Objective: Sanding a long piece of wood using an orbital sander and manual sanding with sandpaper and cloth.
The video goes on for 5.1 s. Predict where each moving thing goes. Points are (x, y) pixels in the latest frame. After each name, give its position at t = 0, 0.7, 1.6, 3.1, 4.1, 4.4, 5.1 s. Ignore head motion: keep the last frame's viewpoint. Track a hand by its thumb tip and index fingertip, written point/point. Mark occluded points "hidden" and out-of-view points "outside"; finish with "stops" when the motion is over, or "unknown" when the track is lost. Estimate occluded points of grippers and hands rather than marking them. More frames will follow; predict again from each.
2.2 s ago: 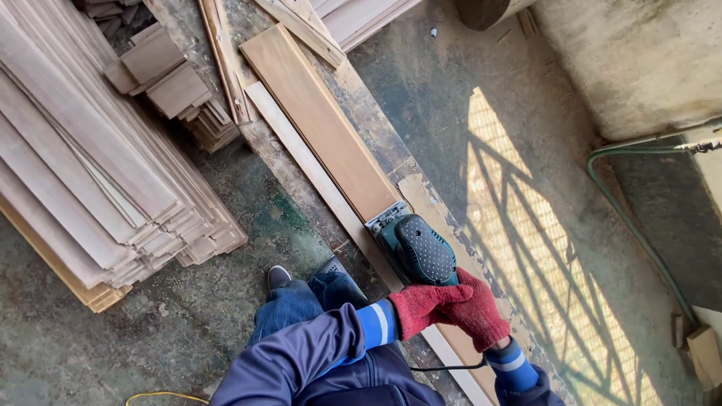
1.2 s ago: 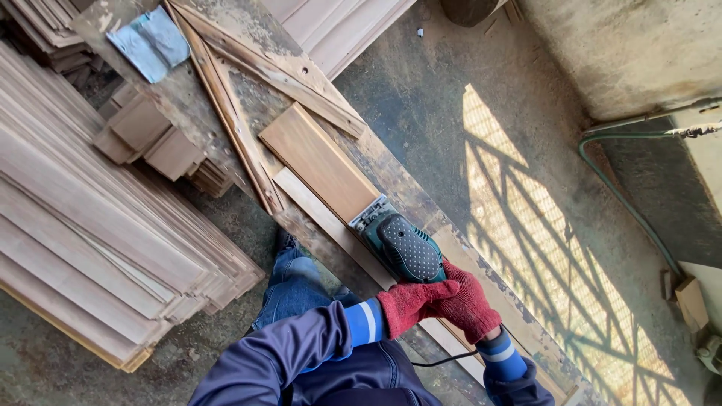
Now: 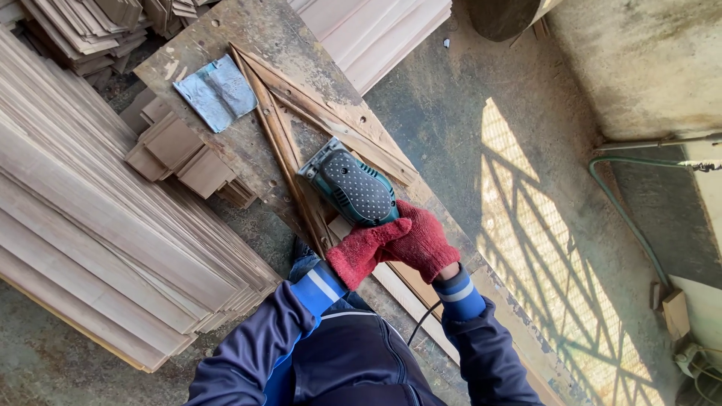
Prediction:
teal and black orbital sander: (351, 186) (393, 222) (509, 342) (411, 252) (358, 207) (372, 202) (374, 236)
left hand: (410, 225)/(400, 211) (446, 266)/(433, 248) outside/(550, 399) (467, 278)/(437, 262) (421, 240)/(396, 221) (430, 235)/(410, 217) (435, 269)/(410, 242)
right hand: (382, 224)/(385, 218) (425, 268)/(420, 257) (520, 405)/(524, 369) (445, 294)/(434, 286) (394, 240)/(382, 234) (399, 239)/(398, 234) (410, 274)/(395, 265)

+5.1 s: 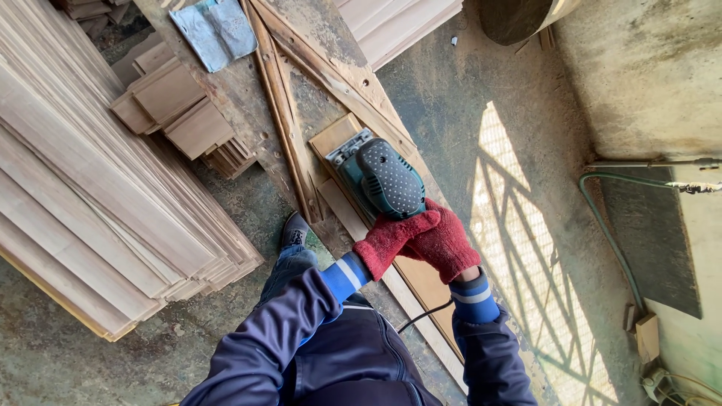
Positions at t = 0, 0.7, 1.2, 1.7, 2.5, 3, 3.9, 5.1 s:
teal and black orbital sander: (381, 178) (419, 208) (457, 250) (474, 296) (477, 309) (466, 281) (414, 199) (381, 155)
left hand: (440, 218)/(413, 201) (475, 250)/(450, 234) (507, 294)/(482, 274) (521, 339)/(496, 319) (522, 356)/(498, 335) (517, 325)/(492, 309) (467, 233)/(443, 229) (435, 193)/(412, 185)
right hand: (417, 211)/(400, 206) (440, 249)/(438, 244) (482, 293)/(475, 289) (508, 341)/(495, 334) (513, 354)/(498, 344) (497, 328)/(489, 319) (438, 239)/(433, 233) (418, 191)/(405, 190)

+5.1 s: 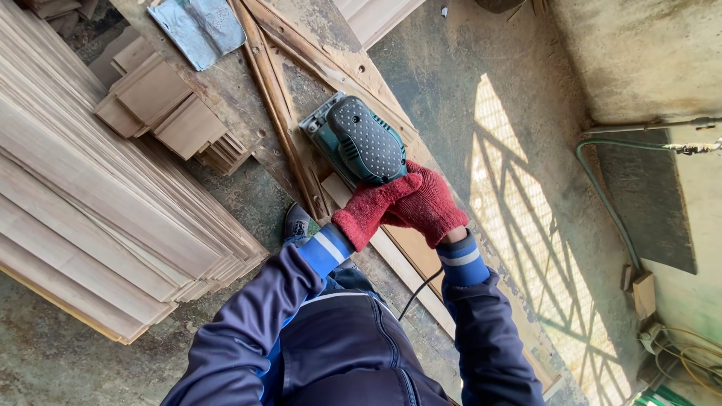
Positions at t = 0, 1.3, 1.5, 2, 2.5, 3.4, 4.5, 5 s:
teal and black orbital sander: (360, 140) (418, 245) (436, 269) (469, 313) (454, 315) (369, 221) (339, 184) (364, 219)
left hand: (417, 176)/(396, 168) (470, 280)/(438, 259) (482, 306)/(465, 286) (512, 353)/(506, 344) (503, 343)/(474, 321) (428, 251)/(404, 230) (400, 213)/(381, 192) (430, 254)/(407, 225)
right hand: (399, 176)/(386, 175) (454, 294)/(445, 284) (469, 322)/(459, 312) (493, 369)/(492, 355) (478, 377)/(480, 362) (404, 266)/(395, 257) (379, 228)/(370, 219) (398, 266)/(393, 253)

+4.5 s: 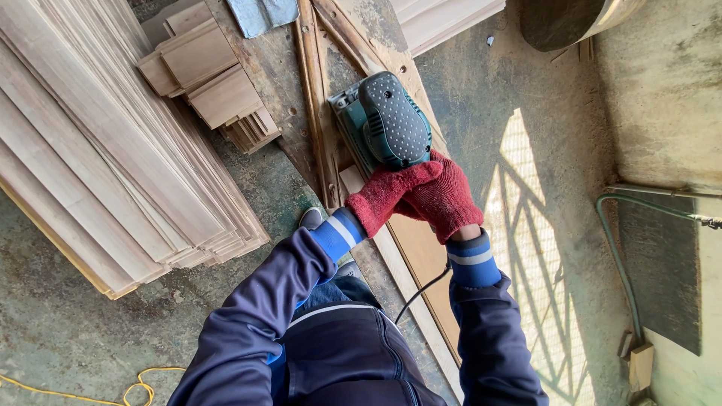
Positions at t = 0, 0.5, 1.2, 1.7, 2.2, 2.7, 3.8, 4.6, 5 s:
teal and black orbital sander: (385, 122) (400, 162) (428, 227) (458, 289) (460, 318) (470, 331) (430, 262) (405, 229) (409, 259)
left hand: (439, 159)/(416, 150) (459, 205)/(435, 187) (489, 282)/(457, 248) (518, 350)/(479, 309) (515, 371)/(485, 336) (517, 388)/(487, 351) (488, 315)/(458, 284) (461, 273)/(440, 250) (463, 309)/(442, 279)
right hand: (418, 163)/(407, 160) (428, 206)/(421, 200) (461, 278)/(446, 267) (485, 342)/(472, 331) (479, 371)/(475, 358) (485, 391)/(486, 372) (443, 311)/(451, 296) (421, 282)/(426, 261) (420, 316)/(428, 301)

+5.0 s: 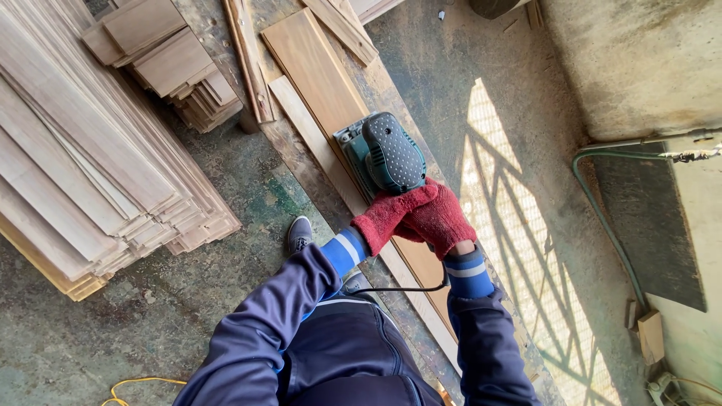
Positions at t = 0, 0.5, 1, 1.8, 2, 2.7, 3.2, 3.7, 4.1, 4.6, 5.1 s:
teal and black orbital sander: (384, 155) (394, 202) (429, 263) (480, 330) (478, 329) (467, 305) (455, 285) (439, 256) (431, 237) (449, 229) (465, 253)
left hand: (436, 189)/(419, 185) (446, 236)/(427, 225) (486, 307)/(455, 286) (522, 379)/(507, 366) (520, 379)/(508, 366) (505, 346)/(486, 333) (503, 319)/(463, 299) (488, 291)/(455, 271) (493, 290)/(455, 260) (514, 277)/(474, 260) (527, 304)/(486, 279)
right hand: (397, 202)/(404, 196) (407, 251)/(416, 244) (439, 303)/(450, 296) (500, 375)/(497, 377) (499, 376)/(495, 368) (497, 353)/(489, 348) (486, 328)/(475, 320) (473, 295)/(461, 295) (465, 273)/(453, 273) (478, 264)/(466, 262) (488, 294)/(479, 288)

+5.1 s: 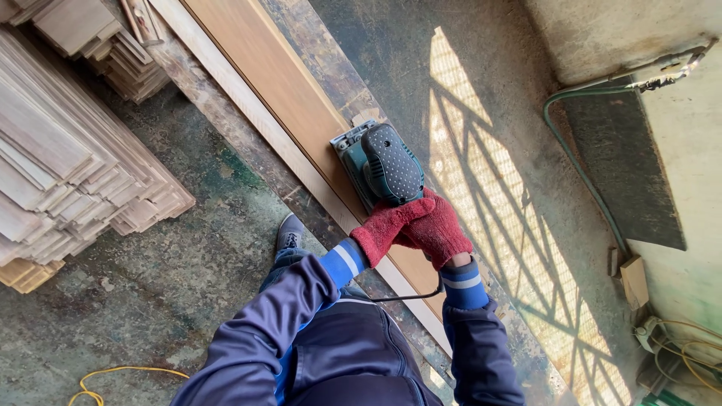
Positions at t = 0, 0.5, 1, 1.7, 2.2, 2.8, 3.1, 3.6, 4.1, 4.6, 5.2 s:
teal and black orbital sander: (381, 165) (402, 215) (422, 252) (453, 317) (445, 321) (426, 308) (423, 301) (420, 288) (394, 226) (363, 181) (404, 248)
left hand: (447, 204)/(419, 197) (473, 263)/(437, 244) (458, 281)/(456, 276) (497, 359)/(489, 349) (493, 360)/(483, 353) (472, 337)/(458, 328) (475, 333)/(451, 316) (486, 330)/(454, 308) (437, 267)/(432, 250) (421, 213)/(398, 200) (454, 288)/(445, 274)
right hand: (406, 201)/(403, 201) (427, 251)/(426, 247) (444, 302)/(446, 298) (471, 364)/(473, 360) (466, 366)/(469, 360) (455, 355)/(453, 351) (450, 349)/(445, 340) (447, 326)/(435, 316) (419, 261)/(412, 252) (391, 223)/(394, 214) (422, 286)/(428, 279)

